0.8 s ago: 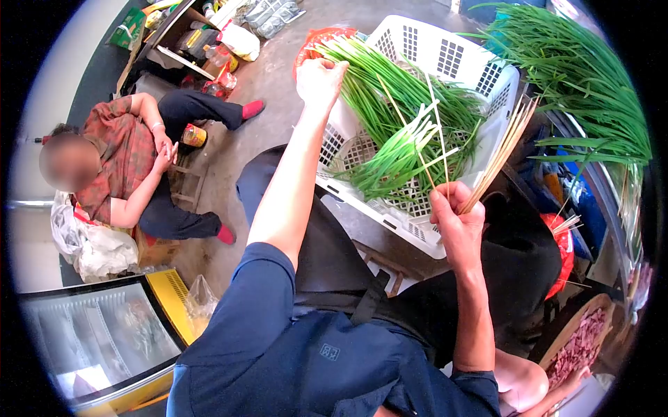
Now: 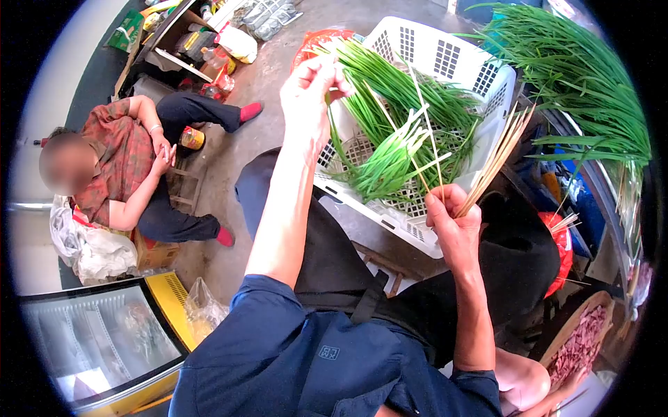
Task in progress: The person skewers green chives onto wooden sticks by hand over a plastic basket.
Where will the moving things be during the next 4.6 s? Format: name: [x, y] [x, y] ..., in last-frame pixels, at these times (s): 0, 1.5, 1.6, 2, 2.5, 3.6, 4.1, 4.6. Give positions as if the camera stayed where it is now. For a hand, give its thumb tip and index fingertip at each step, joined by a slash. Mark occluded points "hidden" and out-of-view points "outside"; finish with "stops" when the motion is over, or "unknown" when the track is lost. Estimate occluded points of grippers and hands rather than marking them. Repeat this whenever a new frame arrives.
single green chive stalk: [331, 113] [349, 110] [349, 111] [351, 111] [379, 131] hidden hidden hidden
single green chive stalk: hidden hidden hidden hidden hidden [318, 61] [353, 111] [352, 112]
left hand: [330, 65]/[334, 62] [350, 83]/[356, 69] [350, 82]/[356, 68] [345, 81]/[357, 68] [388, 114]/[384, 87] [298, 47]/[299, 50] [352, 89]/[352, 79] [350, 86]/[352, 75]

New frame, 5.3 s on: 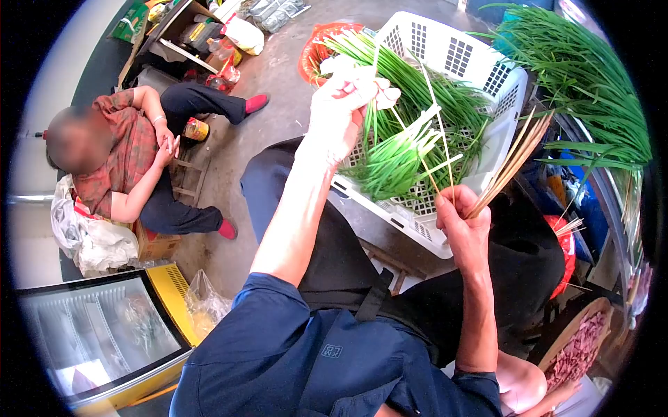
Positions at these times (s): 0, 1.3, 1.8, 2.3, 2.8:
bundle of wooden skewers: [509, 166] [516, 157] [512, 157] [511, 160] [525, 163]
pair of skewers threaded with chives: [414, 143] [432, 131] [429, 131] [429, 134] [439, 132]
left hand: [370, 84]/[372, 77] [448, 188]/[445, 185] [434, 157]/[448, 164] [412, 139]/[396, 125] [357, 130]/[355, 135]
right hand: [438, 199]/[438, 204] [452, 190]/[447, 193] [446, 193]/[444, 196] [446, 196]/[443, 201] [457, 192]/[453, 196]

